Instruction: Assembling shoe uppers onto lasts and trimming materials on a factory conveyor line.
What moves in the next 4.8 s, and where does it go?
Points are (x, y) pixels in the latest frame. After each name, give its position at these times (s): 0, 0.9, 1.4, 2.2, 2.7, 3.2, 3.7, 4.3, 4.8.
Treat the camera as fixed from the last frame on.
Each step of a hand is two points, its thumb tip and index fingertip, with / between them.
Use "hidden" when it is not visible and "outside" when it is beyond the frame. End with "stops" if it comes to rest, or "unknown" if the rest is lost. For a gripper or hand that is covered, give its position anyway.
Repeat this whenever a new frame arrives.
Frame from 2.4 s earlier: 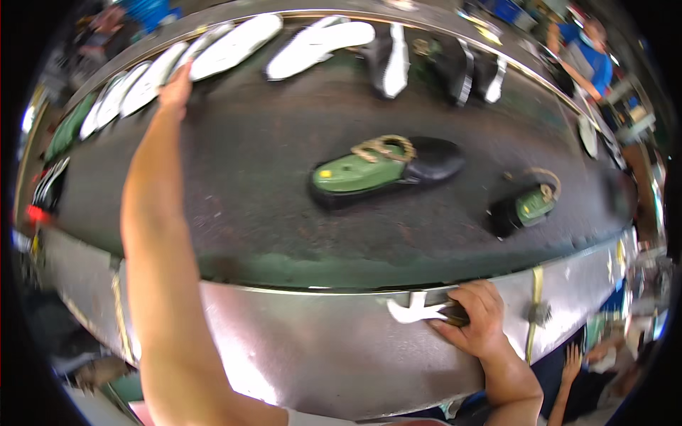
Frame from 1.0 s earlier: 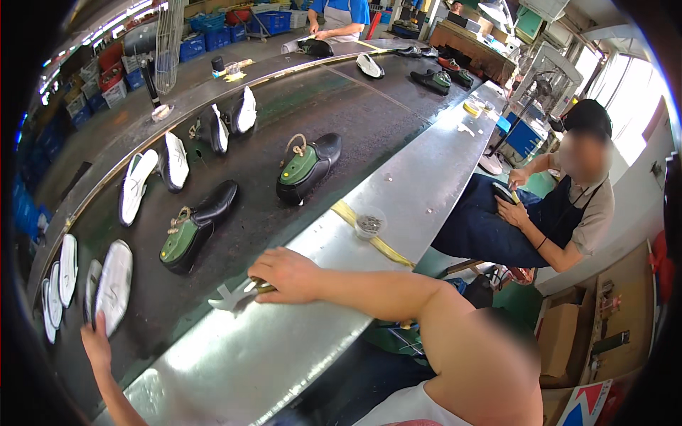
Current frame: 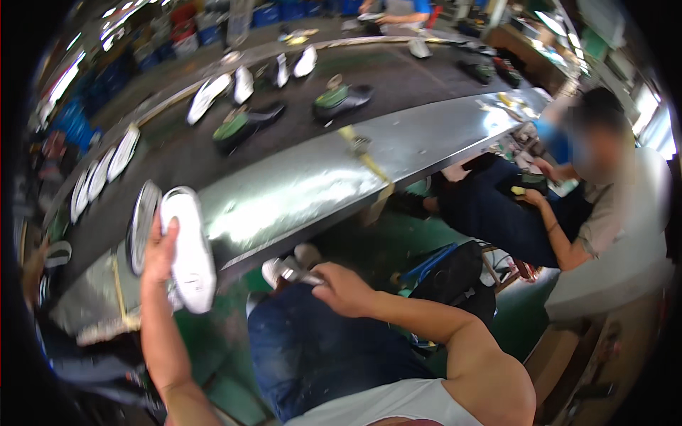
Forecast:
metal lasting pliers: (298, 275) (338, 286) (332, 290) (332, 283) (322, 265) (330, 282) (333, 312) (320, 322) (334, 320)
black shoe on green last: (189, 250) (324, 326) (321, 328) (324, 326) (326, 322) (324, 325) (305, 343) (307, 343) (315, 339)
black shoe on green last: (143, 226) (146, 261) stops
left hand: (175, 221)/(168, 206) (314, 293)/(299, 274) (296, 302)/(294, 284) (305, 288)/(304, 281) (314, 319)/(311, 295) (320, 295)/(309, 276) (293, 328)/(275, 304) (288, 321)/(281, 303) (301, 314)/(293, 298)
right hand: (315, 290)/(315, 274) (341, 313)/(336, 296) (337, 317)/(331, 301) (338, 308)/(337, 288) (327, 284)/(324, 270) (337, 306)/(332, 284) (337, 331)/(336, 326) (330, 339)/(331, 332) (351, 330)/(353, 321)

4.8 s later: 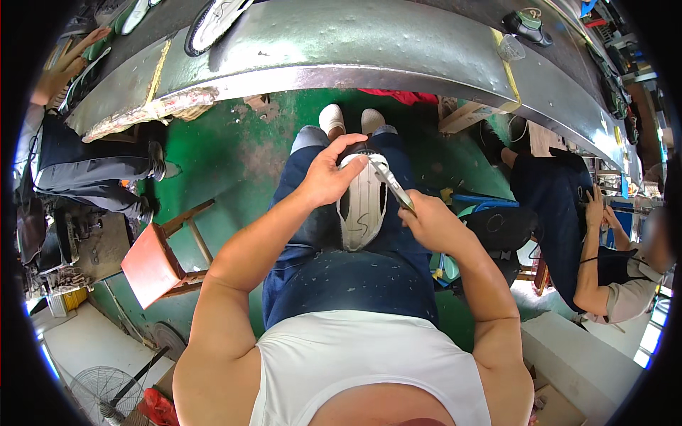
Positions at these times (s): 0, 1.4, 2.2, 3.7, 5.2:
metal lasting pliers: (395, 187) (394, 209) (381, 209) (395, 195) (379, 200)
black shoe on green last: (361, 198) (380, 189) (375, 184) (373, 189) (363, 192)
left hand: (366, 161)/(367, 140) (367, 222)/(352, 179) (346, 181)/(349, 174) (362, 218)/(350, 171) (360, 171)/(357, 160)
right hand: (407, 209)/(413, 201) (413, 228)/(407, 202) (403, 224)/(400, 208) (396, 211)/(401, 207) (377, 219)/(383, 215)

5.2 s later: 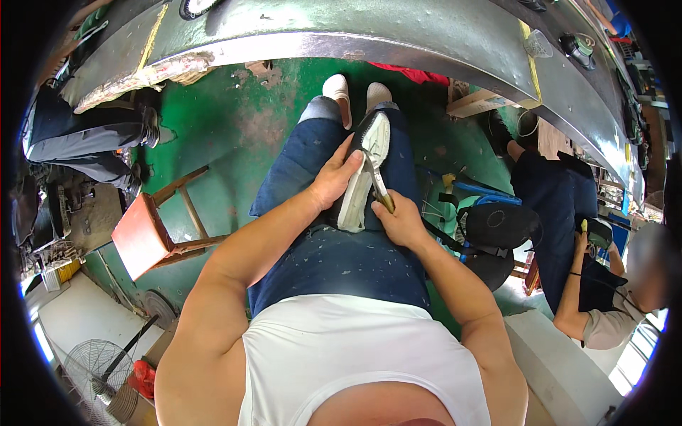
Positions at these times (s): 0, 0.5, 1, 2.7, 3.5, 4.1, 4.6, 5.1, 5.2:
metal lasting pliers: (378, 183) (386, 181) (399, 162) (386, 179) (414, 166) (414, 162) (406, 162) (427, 102) (408, 119)
black shoe on green last: (362, 173) (365, 172) (365, 173) (371, 175) outside outside outside stops
black shoe on green last: (200, 6) (200, 6) (200, 6) (200, 6) (200, 6) (200, 6) outside (390, 183) (392, 198)
left hand: (361, 151)/(358, 138) (362, 160)/(367, 131) (361, 159)/(345, 135) (368, 204)/(350, 157) outside outside outside/(207, 3) (369, 212)/(342, 144) (367, 224)/(352, 156)
right hand: (374, 203)/(381, 199) (385, 195)/(378, 200) (402, 178)/(398, 193) (391, 198)/(397, 194) (417, 176)/(403, 185) (419, 170)/(402, 181) (409, 171)/(397, 180) (430, 127)/(415, 130) (408, 140)/(404, 142)

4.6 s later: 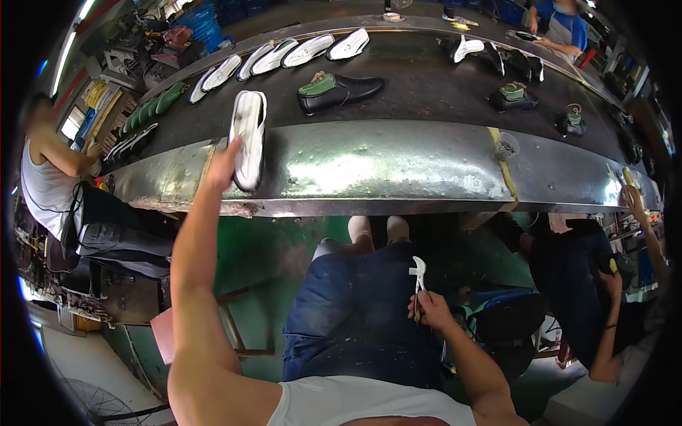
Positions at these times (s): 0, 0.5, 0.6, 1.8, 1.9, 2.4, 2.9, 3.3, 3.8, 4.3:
metal lasting pliers: (419, 284) (420, 236) (408, 252) (365, 293) (380, 281) (414, 233) (402, 312) (390, 299) (391, 287) (434, 299)
black shoe on green last: (248, 140) (396, 305) (401, 316) (363, 346) (374, 340) (396, 300) (360, 314) (361, 314) (358, 309) (374, 324)
left hand: (245, 143)/(249, 152) (384, 328)/(359, 278) (384, 338)/(368, 287) (320, 311)/(313, 300) (320, 305)/(319, 282) (401, 320)/(397, 274) (367, 279)/(370, 252) (366, 274)/(371, 252) (365, 272)/(367, 251) (372, 335)/(374, 294)
right hand: (421, 292)/(413, 301) (423, 257)/(415, 260) (408, 270)/(409, 271) (360, 332)/(374, 305) (368, 315)/(384, 299) (403, 247)/(404, 257) (399, 329)/(398, 320) (388, 318)/(382, 316) (392, 304)/(399, 298) (411, 322)/(413, 309)

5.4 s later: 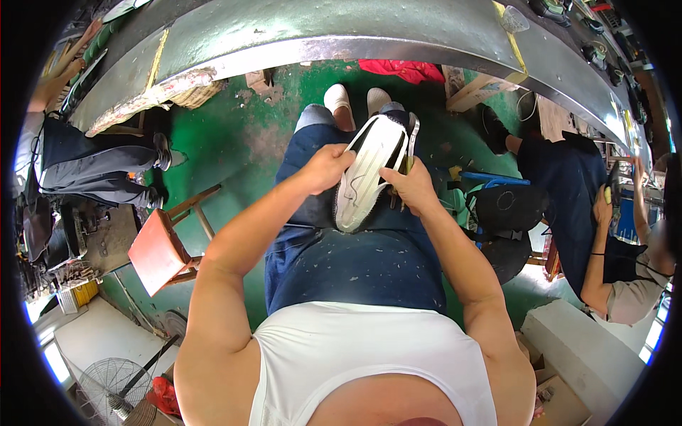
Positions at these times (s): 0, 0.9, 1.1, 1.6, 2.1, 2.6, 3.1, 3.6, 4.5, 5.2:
metal lasting pliers: (410, 149) (393, 190) (378, 191) (408, 170) (404, 155) (384, 191) (434, 191) (402, 182) (385, 170) (412, 174)
black shoe on green last: (370, 170) (383, 176) (378, 170) (381, 171) (382, 173) (383, 170) (384, 136) (372, 172) (366, 174) (373, 171)
left hand: (355, 153)/(361, 158) (356, 160)/(368, 162) (347, 151)/(360, 158) (371, 169)/(378, 143) (370, 182)/(374, 156) (363, 204)/(355, 163) (390, 143)/(390, 84) (357, 138)/(371, 148) (352, 148)/(364, 151) (380, 149)/(369, 140)
right hand: (383, 172)/(392, 164) (415, 211)/(420, 200) (389, 210)/(395, 199) (413, 192)/(420, 185) (408, 170)/(418, 167) (391, 204)/(398, 194) (425, 209)/(424, 198) (415, 203)/(415, 178) (392, 189)/(400, 186) (423, 190)/(410, 194)

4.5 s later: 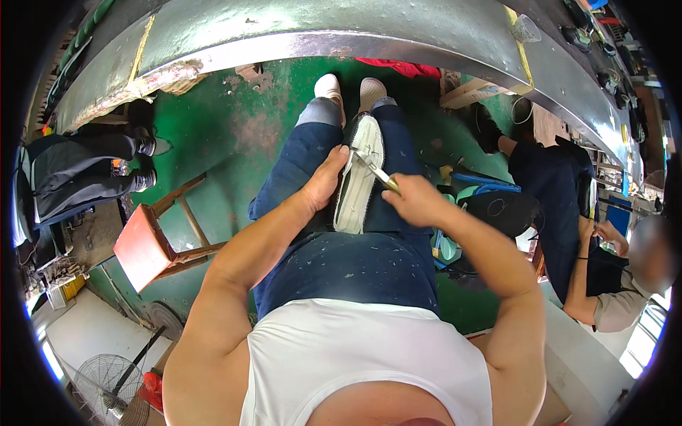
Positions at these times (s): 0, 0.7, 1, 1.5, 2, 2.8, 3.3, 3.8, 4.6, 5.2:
metal lasting pliers: (378, 173) (405, 178) (391, 149) (384, 200) (393, 212) (404, 221) (385, 170) (419, 176) outside (450, 5)
black shoe on green last: (358, 174) (365, 171) (368, 176) (364, 172) (368, 177) (367, 170) (367, 170) (359, 167) outside outside
left hand: (344, 147)/(357, 149) (374, 150)/(362, 138) (380, 157)/(362, 141) (379, 155)/(366, 143) (372, 179)/(356, 142) (358, 206)/(339, 158) (357, 202)/(339, 155) (363, 142)/(354, 132) outside outside
right hand: (384, 194)/(393, 190) (417, 195)/(402, 198) (406, 162)/(406, 172) (396, 219)/(402, 206) (400, 230)/(404, 223) (410, 222)/(408, 236) (394, 184)/(399, 190) (421, 187)/(413, 192) (445, 6)/outside (453, 17)/outside

